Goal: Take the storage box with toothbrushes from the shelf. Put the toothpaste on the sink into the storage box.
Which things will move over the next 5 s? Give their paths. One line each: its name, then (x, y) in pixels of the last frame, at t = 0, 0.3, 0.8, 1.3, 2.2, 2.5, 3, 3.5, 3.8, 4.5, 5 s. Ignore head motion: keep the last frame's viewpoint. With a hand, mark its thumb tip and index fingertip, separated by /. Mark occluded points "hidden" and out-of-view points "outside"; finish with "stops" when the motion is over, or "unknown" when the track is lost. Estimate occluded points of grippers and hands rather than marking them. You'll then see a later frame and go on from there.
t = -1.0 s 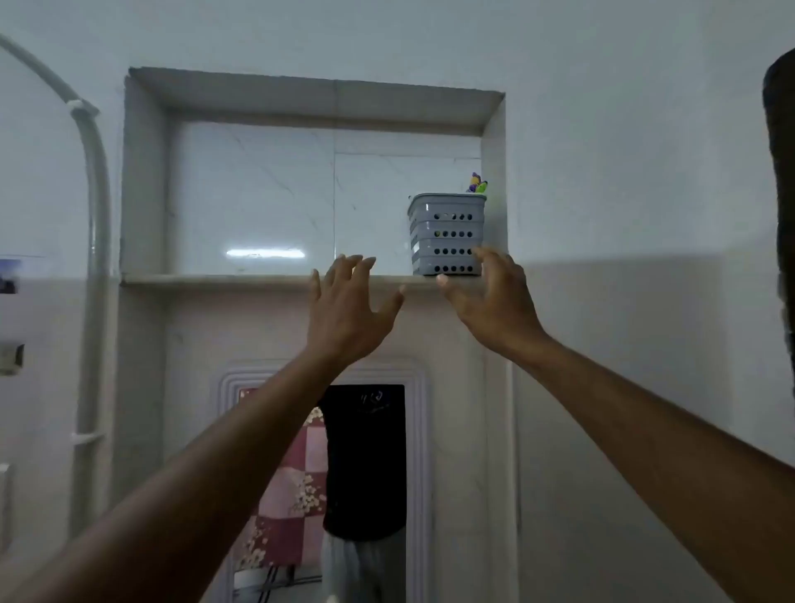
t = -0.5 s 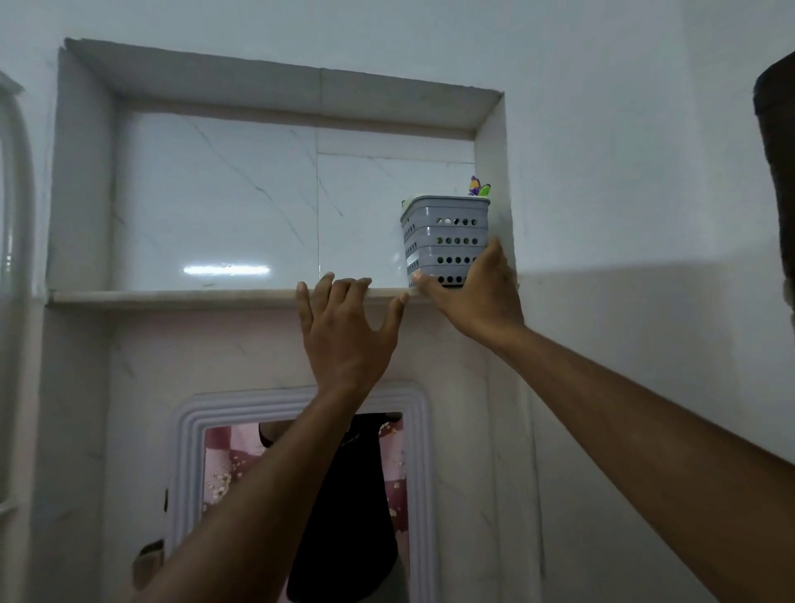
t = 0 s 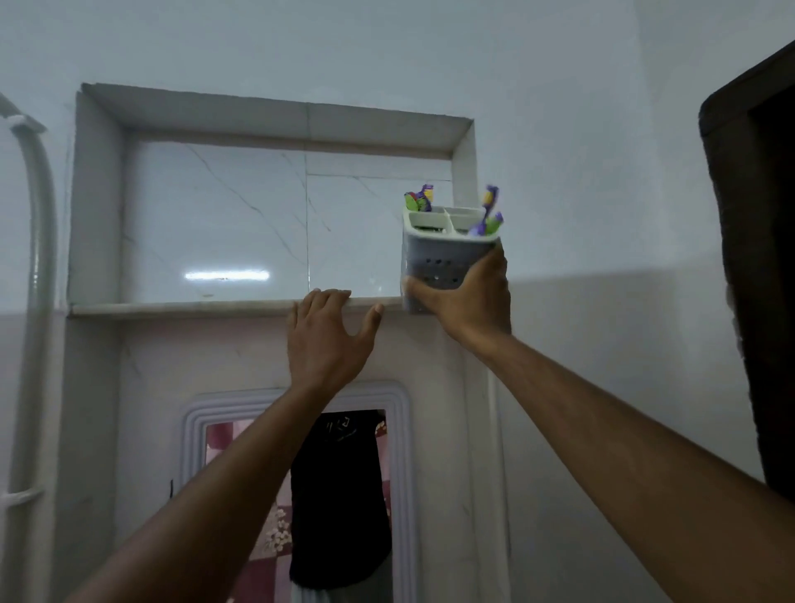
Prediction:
gray perforated toothbrush storage box: (448, 257) (479, 296) (551, 570) outside outside outside outside outside outside outside outside
left hand: (379, 303)/(347, 291) (388, 346)/(352, 318) (432, 587)/(382, 536) outside outside outside outside outside outside outside outside
right hand: (403, 280)/(486, 238) (428, 320)/(508, 286) outside/(564, 522) outside outside outside outside outside outside outside outside

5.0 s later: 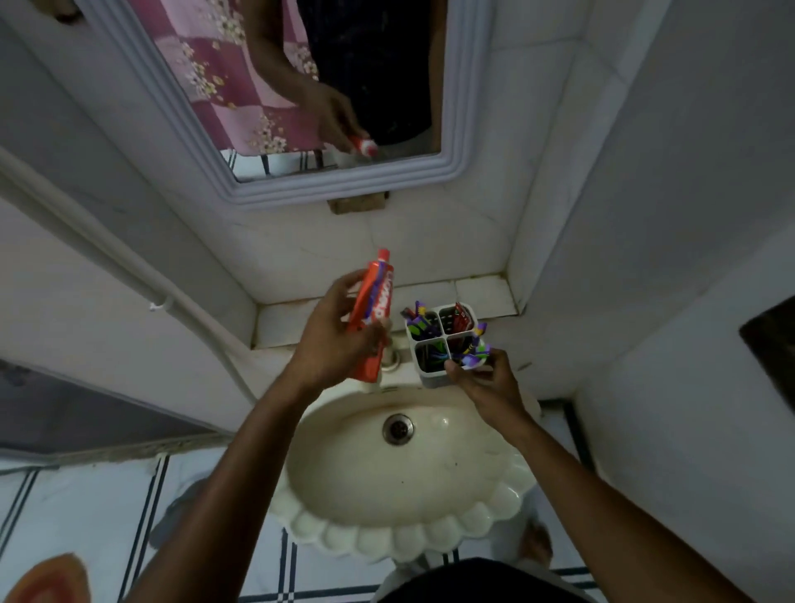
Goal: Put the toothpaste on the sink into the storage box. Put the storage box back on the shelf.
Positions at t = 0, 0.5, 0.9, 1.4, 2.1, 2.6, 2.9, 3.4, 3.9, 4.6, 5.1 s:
gray perforated toothbrush storage box: (445, 346) (447, 350) (451, 350) (455, 353) (445, 345) (479, 295) (580, 146) hidden hidden hidden hidden
red and purple toothpaste tube with white cap: (460, 318) (464, 321) (468, 322) (469, 322) (458, 319) (501, 250) outside hidden hidden hidden hidden
orange-red toothpaste tube: (371, 316) (428, 355) (439, 362) (445, 360) (431, 350) (461, 272) (591, 8) hidden hidden hidden hidden
left hand: (382, 317)/(370, 274) (405, 345)/(410, 324) (428, 350)/(423, 335) (435, 341)/(433, 335) (401, 343)/(387, 311) (400, 300)/(369, 257) (418, 146)/(363, 69) unknown
right hand: (446, 365)/(471, 355) (448, 370)/(473, 356) (451, 368)/(476, 354) (453, 368)/(478, 352) (413, 375)/(476, 336) (440, 312)/(524, 258) (512, 127)/(672, 20) unknown

